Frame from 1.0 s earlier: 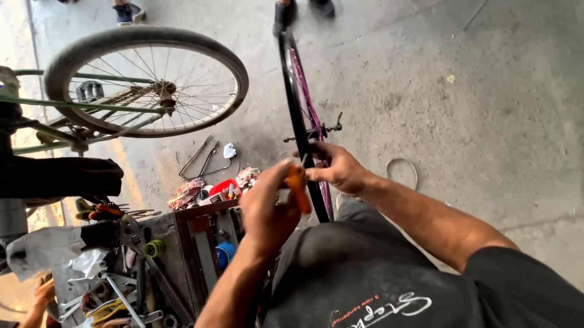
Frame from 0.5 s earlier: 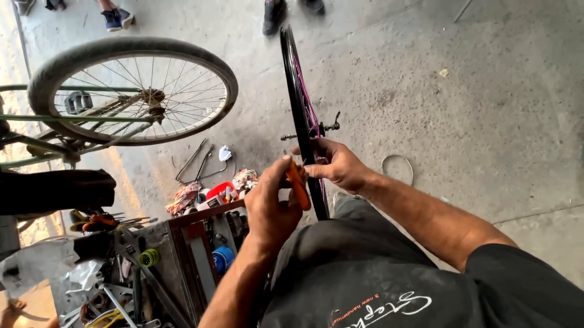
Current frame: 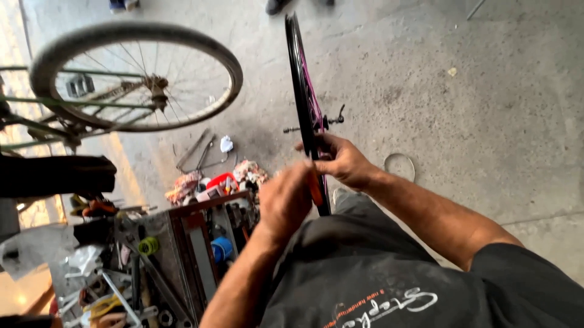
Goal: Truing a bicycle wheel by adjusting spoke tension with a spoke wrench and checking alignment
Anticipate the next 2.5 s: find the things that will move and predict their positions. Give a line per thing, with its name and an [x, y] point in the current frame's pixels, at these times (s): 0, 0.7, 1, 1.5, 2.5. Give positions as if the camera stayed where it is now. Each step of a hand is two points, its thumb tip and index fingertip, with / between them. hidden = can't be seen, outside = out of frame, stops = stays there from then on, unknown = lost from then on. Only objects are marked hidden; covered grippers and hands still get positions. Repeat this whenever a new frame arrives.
black bicycle wheel with pink spokes: [308, 118] [310, 116] [313, 115] [309, 103] [263, 157]
orange-handled tool: [314, 185] [319, 182] [301, 195] [326, 163] [105, 278]
left hand: [306, 179]/[311, 166] [328, 193]/[328, 194] [310, 192]/[286, 195] [319, 172]/[305, 144] [110, 285]/[92, 282]
right hand: [303, 164]/[302, 141] [309, 163]/[306, 137] [314, 159]/[311, 132] [325, 145]/[321, 132] [288, 155]/[286, 150]

